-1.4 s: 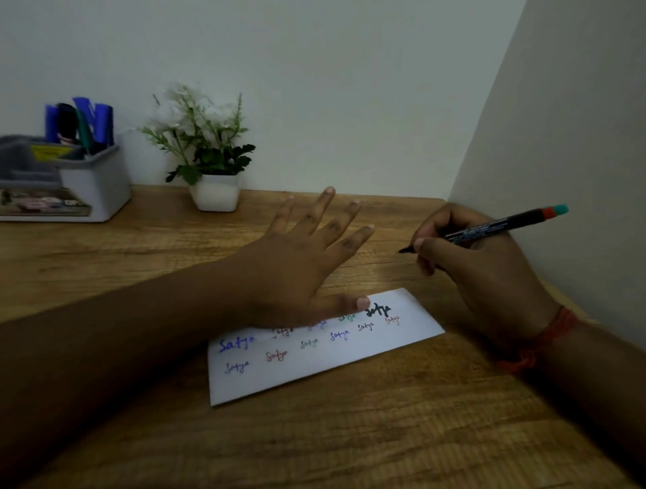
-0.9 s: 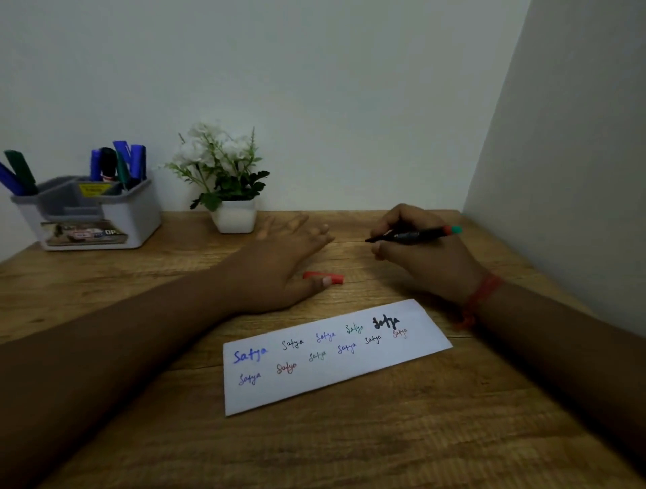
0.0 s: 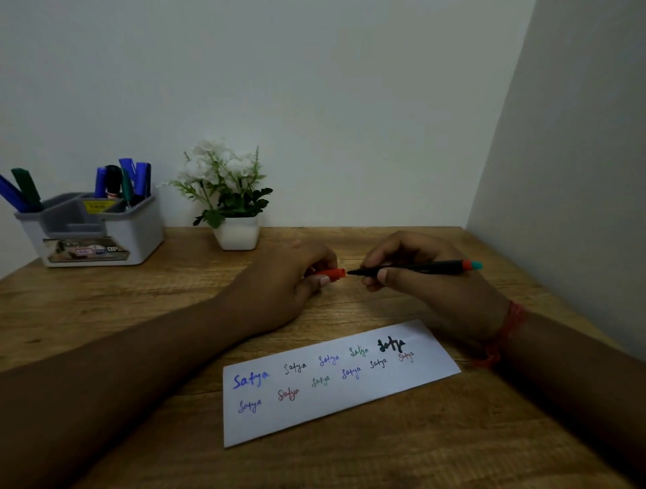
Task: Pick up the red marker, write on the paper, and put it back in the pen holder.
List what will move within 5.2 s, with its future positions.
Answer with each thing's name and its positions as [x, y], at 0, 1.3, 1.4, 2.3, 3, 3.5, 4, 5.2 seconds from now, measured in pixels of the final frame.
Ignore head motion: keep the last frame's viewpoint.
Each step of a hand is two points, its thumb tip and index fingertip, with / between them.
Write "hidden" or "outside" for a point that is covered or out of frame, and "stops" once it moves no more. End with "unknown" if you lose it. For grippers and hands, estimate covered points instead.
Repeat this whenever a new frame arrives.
red marker with black barrel: [416, 268] [405, 243] [405, 221] [58, 151] outside hidden hidden outside
red marker cap: [329, 274] [345, 260] [357, 257] hidden hidden hidden hidden outside
white paper with handwriting: [337, 378] [337, 378] [337, 378] [337, 378] [337, 378] [337, 378] [337, 378] [324, 346]
left hand: [327, 277]/[336, 267] [347, 263]/[353, 253] [354, 265]/[359, 245] [102, 268]/[84, 203] [87, 263]/[62, 199] [81, 262]/[57, 197] [93, 273]/[82, 198] [251, 393]/[270, 328]
right hand: [383, 273]/[373, 267] [362, 251]/[366, 254] [377, 228]/[372, 243] [130, 175]/[139, 177] [30, 128]/[47, 129] [59, 167]/[27, 138] [147, 225]/[148, 185] [414, 383]/[395, 328]

